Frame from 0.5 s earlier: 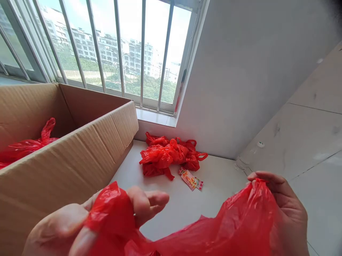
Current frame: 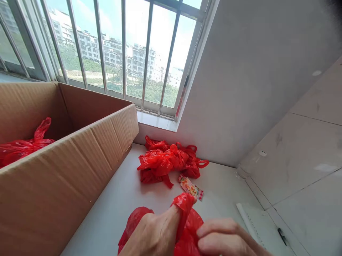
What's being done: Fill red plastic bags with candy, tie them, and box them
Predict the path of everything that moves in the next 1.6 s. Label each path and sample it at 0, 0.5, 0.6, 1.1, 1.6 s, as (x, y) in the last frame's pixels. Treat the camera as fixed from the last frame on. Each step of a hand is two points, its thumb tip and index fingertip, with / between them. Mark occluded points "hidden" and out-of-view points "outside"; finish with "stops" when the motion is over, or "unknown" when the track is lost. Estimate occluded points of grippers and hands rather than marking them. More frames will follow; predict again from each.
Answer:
red plastic bag of candy: (174, 231) (163, 234) (168, 229) (167, 229) (169, 234)
left hand: (187, 236)/(191, 228) (194, 223)/(174, 248) (181, 203)/(175, 232) (171, 181)/(185, 197) unknown

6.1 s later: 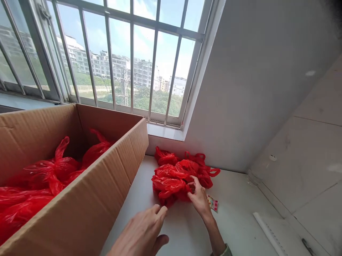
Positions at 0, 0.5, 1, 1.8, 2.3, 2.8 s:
red plastic bag of candy: (171, 186) (185, 200) (191, 210) (194, 238) (193, 217) (196, 226)
right hand: (191, 193)/(186, 178) (202, 192)/(201, 193) (204, 199)/(200, 195) (195, 216)/(196, 219) (217, 194)/(220, 204) (227, 201)/(215, 198)

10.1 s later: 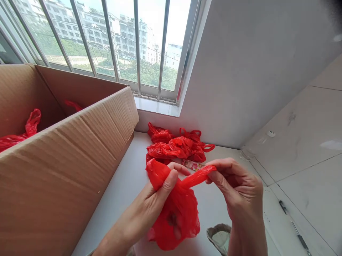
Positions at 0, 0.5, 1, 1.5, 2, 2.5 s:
red plastic bag of candy: (175, 210) (171, 214) (176, 215) (177, 190) (190, 185) (187, 187)
left hand: (180, 169)/(189, 172) (195, 228)/(189, 220) (171, 179)/(171, 198) (170, 174)/(164, 190) (159, 190)/(160, 201) (154, 195)/(158, 206)
right hand: (208, 173)/(207, 173) (197, 223)/(191, 191) (184, 182)/(169, 182) (196, 164)/(189, 171) (224, 149)/(222, 150) (219, 152)/(216, 152)

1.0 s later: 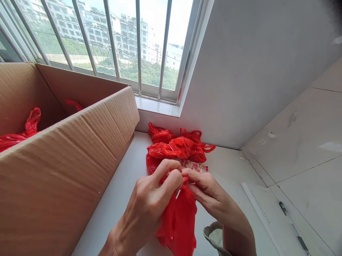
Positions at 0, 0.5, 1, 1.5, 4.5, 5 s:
red plastic bag of candy: (178, 217) (178, 191) (191, 186) (187, 188) hidden hidden
left hand: (172, 180)/(173, 199) (171, 175)/(165, 191) (160, 190)/(161, 202) (155, 196)/(159, 207) unknown
right hand: (185, 183)/(170, 183) (198, 165)/(190, 171) (225, 150)/(223, 151) (220, 152)/(216, 153) (53, 88)/(53, 92) (163, 153)/(163, 159)

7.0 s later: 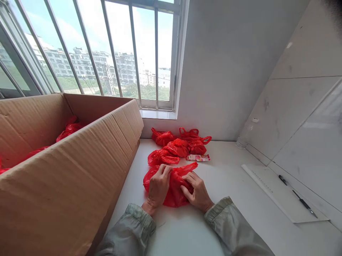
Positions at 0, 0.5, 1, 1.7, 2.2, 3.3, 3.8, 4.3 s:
red plastic bag of candy: (173, 187) (176, 184) (181, 192) (177, 182) (182, 181) (183, 181) (195, 183) (208, 185)
left hand: (170, 171)/(173, 172) (179, 172)/(174, 173) (179, 182)/(177, 179) (161, 179)/(162, 177) (177, 187)/(185, 175) (165, 168)/(173, 160) (193, 194)/(194, 210) (194, 195)/(173, 207)
right hand: (183, 185)/(181, 184) (177, 193)/(167, 186) (194, 178)/(191, 169) (198, 171)/(197, 174) (188, 184)/(180, 172) (205, 174)/(206, 170) (208, 171)/(207, 176) (257, 166)/(261, 156)

